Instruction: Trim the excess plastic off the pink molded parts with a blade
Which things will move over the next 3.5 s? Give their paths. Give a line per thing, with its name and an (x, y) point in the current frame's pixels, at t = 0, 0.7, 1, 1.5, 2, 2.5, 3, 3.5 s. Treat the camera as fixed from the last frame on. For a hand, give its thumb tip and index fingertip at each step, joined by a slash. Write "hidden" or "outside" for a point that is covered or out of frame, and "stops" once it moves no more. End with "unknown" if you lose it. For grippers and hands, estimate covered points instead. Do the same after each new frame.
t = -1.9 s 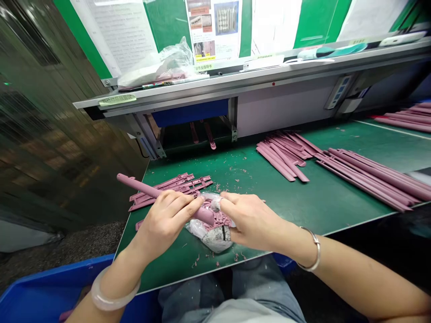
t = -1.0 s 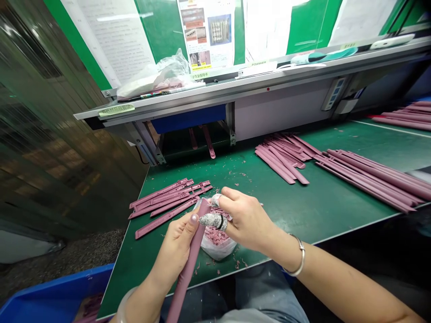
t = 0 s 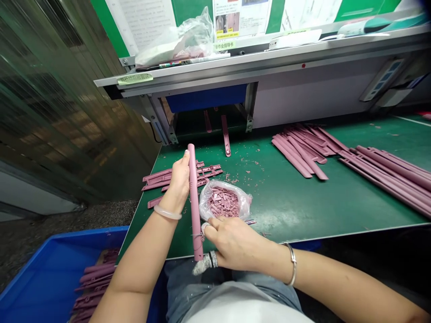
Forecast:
pink molded plastic part: (195, 203) (168, 179) (179, 180) (193, 185) (183, 183) (179, 180) (181, 210) (183, 205)
small trimming blade: (204, 234) (214, 222) (213, 224) (213, 225) (215, 226) (222, 224) (239, 187) (230, 194)
left hand: (189, 148)/(189, 164) (169, 172)/(178, 174) (178, 171)/(191, 171) (196, 176)/(204, 175) (182, 175)/(193, 173) (181, 179)/(189, 173) (216, 200)/(220, 186) (212, 198)/(213, 185)
right hand: (211, 253)/(210, 241) (237, 230)/(223, 230) (238, 226)/(212, 220) (239, 224)/(215, 220) (235, 233)/(217, 225) (210, 226)/(220, 230) (242, 192)/(235, 198) (235, 204)/(225, 204)

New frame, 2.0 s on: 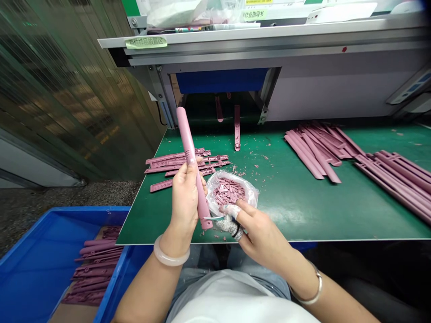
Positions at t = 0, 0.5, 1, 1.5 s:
pink molded plastic part: (193, 168) (189, 164) (190, 197) (194, 192)
small trimming blade: (222, 217) (231, 216) (258, 179) (246, 185)
left hand: (194, 158)/(204, 158) (192, 163)/(199, 158) (229, 190)/(234, 175) (224, 187)/(229, 174)
right hand: (243, 227)/(224, 216) (219, 217)/(229, 222) (261, 185)/(252, 190) (250, 196)/(240, 196)

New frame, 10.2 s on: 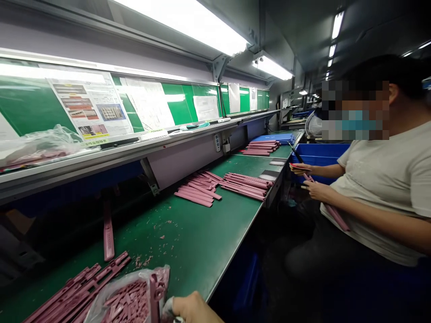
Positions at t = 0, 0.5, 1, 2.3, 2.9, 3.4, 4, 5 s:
small trimming blade: hidden (172, 320) (150, 281) (152, 322) outside outside (113, 283) outside

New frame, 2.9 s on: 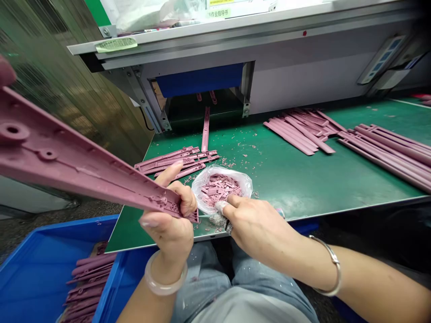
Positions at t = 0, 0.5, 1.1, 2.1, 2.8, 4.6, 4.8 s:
pink molded plastic part: (101, 175) (93, 146) (210, 217) (194, 176) (178, 193) (182, 183) (189, 169)
small trimming blade: (215, 214) (232, 192) (232, 149) (239, 209) (240, 209) (219, 224) (242, 212)
left hand: (142, 205)/(182, 164) (119, 180)/(170, 157) (205, 202)/(216, 205) (205, 196)/(218, 181) (208, 208)/(223, 194) unknown
right hand: (238, 219)/(229, 225) (254, 210)/(223, 191) (225, 157)/(234, 156) (222, 224)/(231, 219) (251, 210)/(245, 215) (226, 232)/(225, 239) (236, 217)/(249, 225)

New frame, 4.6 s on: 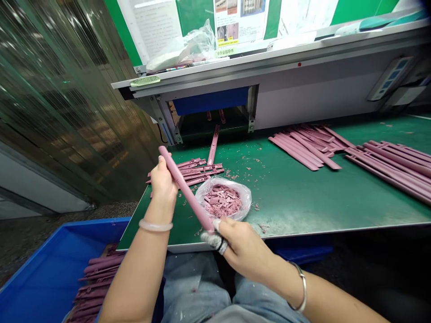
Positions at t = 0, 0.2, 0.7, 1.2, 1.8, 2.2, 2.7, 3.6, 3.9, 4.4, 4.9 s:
pink molded plastic part: (187, 190) (192, 178) (175, 191) (183, 222) (201, 244) (200, 244) (201, 247) (201, 246) (203, 243) (200, 239) (202, 229)
small trimming blade: (217, 230) (235, 218) (234, 217) (236, 211) (234, 205) (242, 196) (240, 185) (235, 205) (236, 207) (234, 210) (255, 200)
right hand: (223, 238)/(220, 243) (230, 222)/(240, 230) (243, 217)/(238, 223) (248, 214)/(239, 219) (241, 213)/(234, 215) (252, 202)/(241, 202) (258, 200)/(243, 188) (253, 218)/(235, 211) (249, 215)/(236, 212) (254, 214)/(226, 204) (253, 210)/(241, 187)

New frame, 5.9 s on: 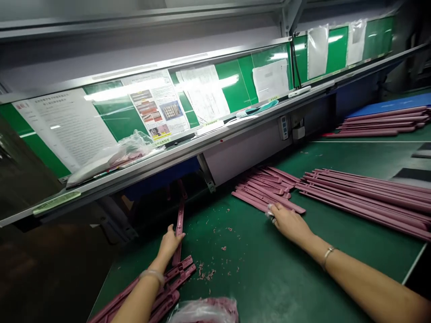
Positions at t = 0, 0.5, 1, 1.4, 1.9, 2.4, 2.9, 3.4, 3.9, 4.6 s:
pink molded plastic part: (178, 233) (159, 277) outside hidden hidden hidden hidden hidden hidden outside
small trimming blade: (271, 214) (261, 228) outside outside outside outside outside outside outside outside
left hand: (184, 228)/(181, 224) (161, 256)/(175, 269) outside outside unknown
right hand: (277, 213)/(271, 210) (268, 231)/(263, 234) outside outside unknown

